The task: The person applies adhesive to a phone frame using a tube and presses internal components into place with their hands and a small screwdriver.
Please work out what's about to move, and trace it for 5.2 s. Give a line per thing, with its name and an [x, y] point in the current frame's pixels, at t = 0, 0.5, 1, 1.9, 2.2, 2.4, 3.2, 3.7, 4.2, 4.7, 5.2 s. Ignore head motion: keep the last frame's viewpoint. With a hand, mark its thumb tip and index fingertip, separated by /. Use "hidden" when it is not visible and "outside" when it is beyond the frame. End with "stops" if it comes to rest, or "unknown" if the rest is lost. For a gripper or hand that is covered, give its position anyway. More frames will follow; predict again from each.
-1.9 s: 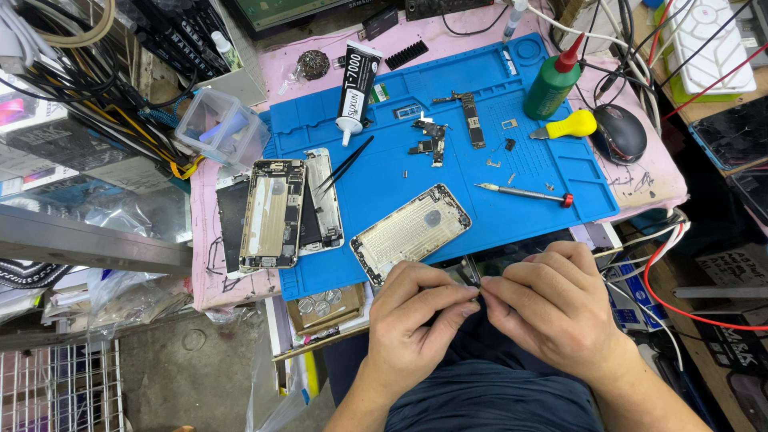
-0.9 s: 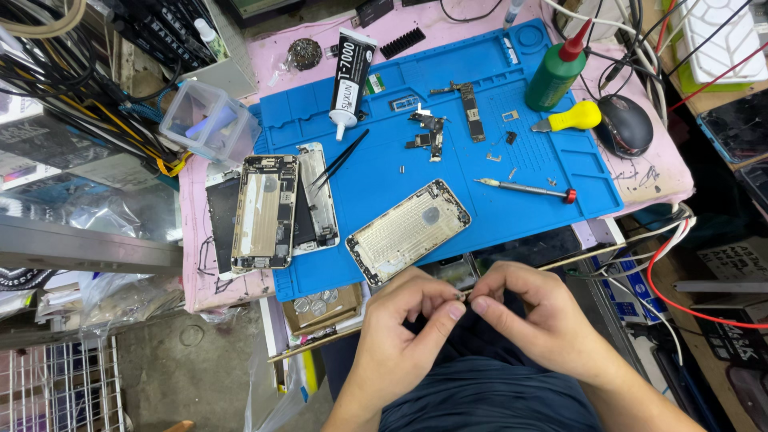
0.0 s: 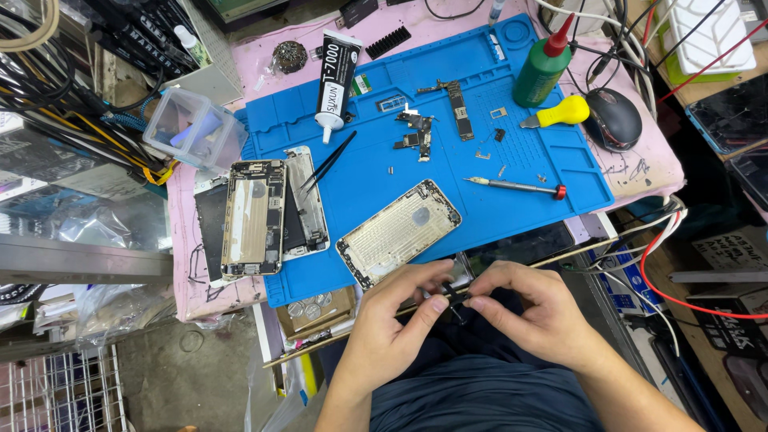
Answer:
gold empty phone back housing: [398, 233] [398, 233] [398, 233] [398, 233] [398, 233] [398, 233] [398, 233] [398, 233] [398, 233] [407, 228] [424, 253]
small black flex cable: [454, 300] [460, 300] [460, 303] [454, 301] [457, 296] [461, 299] [464, 310] [431, 238] [422, 213] [422, 219] [428, 226]
left hand: [445, 302]/[448, 266] [452, 301]/[453, 284] [448, 298]/[449, 279] [443, 293]/[437, 269] [443, 292]/[439, 277] [444, 303]/[444, 297] [450, 309]/[449, 303] [422, 230]/[419, 209] [429, 223]/[421, 195] [382, 225]/[375, 207] [393, 253]/[385, 245]
right hand: [477, 304]/[476, 291] [477, 305]/[474, 292] [477, 305]/[474, 290] [483, 294]/[472, 274] [477, 300]/[466, 287] [474, 312]/[472, 294] [477, 311]/[473, 295] [459, 298]/[446, 289] [450, 303]/[439, 298] [436, 286]/[422, 271] [446, 276]/[433, 275]

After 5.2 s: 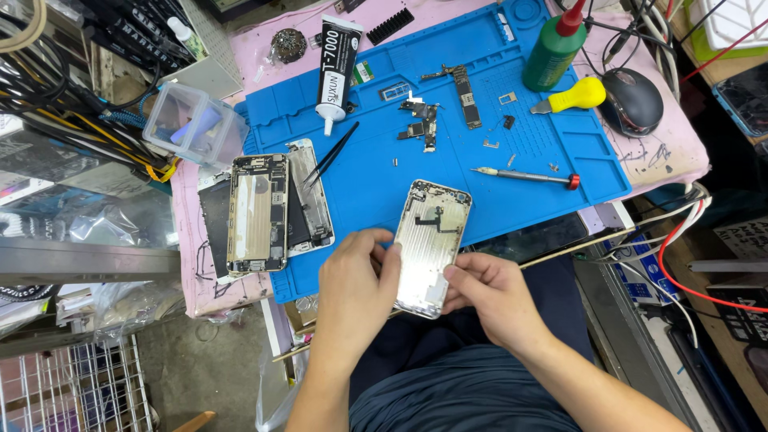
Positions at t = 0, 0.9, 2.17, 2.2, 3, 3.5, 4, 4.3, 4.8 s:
gold empty phone back housing: [428, 248] [451, 316] [449, 322] [448, 322] [450, 324] [448, 325] [444, 323] [433, 280] [421, 215]
small black flex cable: [432, 221] [430, 284] [423, 285] [422, 285] [422, 281] [423, 277] [421, 275] [418, 237] [413, 172]
left hand: [395, 249]/[388, 240] [429, 308]/[404, 289] [412, 308]/[403, 306] [412, 307]/[403, 304] [412, 299]/[400, 295] [415, 295]/[401, 291] [412, 288]/[392, 285] [408, 237]/[394, 212] [408, 171]/[410, 145]
right hand: [451, 271]/[438, 269] [491, 300]/[464, 300] [489, 305]/[463, 264] [489, 308]/[464, 265] [489, 314]/[466, 276] [491, 315]/[466, 278] [489, 316]/[467, 278] [469, 283]/[455, 246] [423, 169]/[414, 153]

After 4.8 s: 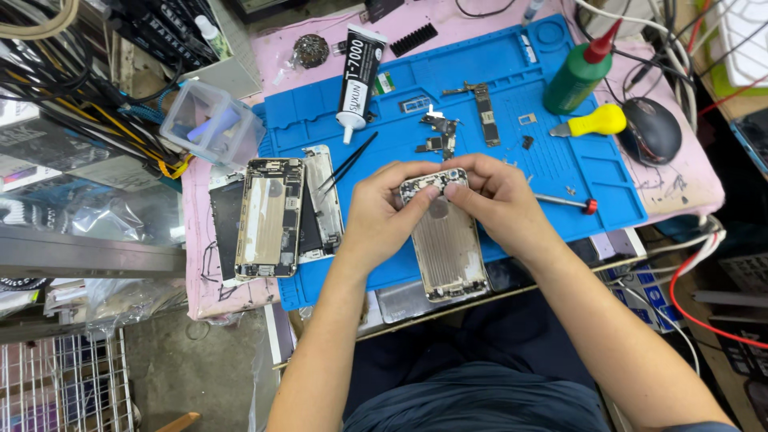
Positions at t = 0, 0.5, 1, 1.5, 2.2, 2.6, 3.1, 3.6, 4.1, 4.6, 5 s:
gold empty phone back housing: [444, 235] [447, 242] [453, 243] [453, 245] [447, 217] [441, 226] [440, 235] [439, 236] [430, 244] stops
small black flex cable: [439, 192] [445, 196] [446, 199] [445, 202] [427, 183] [414, 194] [410, 198] [410, 198] hidden hidden hidden
left hand: [435, 191]/[439, 165] [436, 203]/[441, 176] [423, 205]/[436, 174] [435, 209]/[440, 178] [423, 200]/[416, 159] [428, 198]/[415, 162] [426, 199]/[421, 184] [423, 199]/[422, 180] [408, 218]/[396, 182] [401, 176]/[409, 162] [409, 178]/[409, 177]
right hand: [449, 189]/[440, 172] [456, 191]/[450, 178] [463, 186]/[459, 182] [460, 188]/[456, 182] [480, 177]/[459, 162] [460, 199]/[448, 183] [449, 212]/[437, 196] [449, 211]/[437, 193] [487, 178]/[483, 160] [485, 175]/[480, 157] [477, 180]/[473, 165]

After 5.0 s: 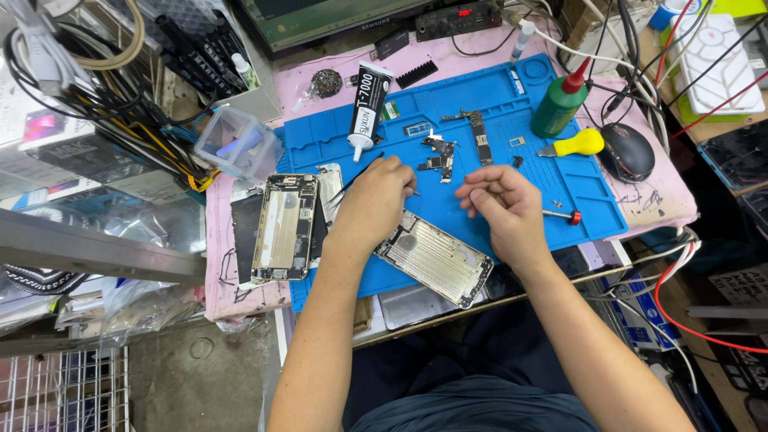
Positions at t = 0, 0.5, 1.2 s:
gold empty phone back housing: [432, 257] [425, 256] [464, 272]
tiny silver metal button piece: [415, 193] [409, 216] [396, 259]
left hand: [411, 191]/[411, 189] [402, 184]/[399, 183] [391, 268]/[398, 251]
right hand: [473, 192]/[470, 179] [444, 242]/[446, 230] [472, 241]/[474, 243]

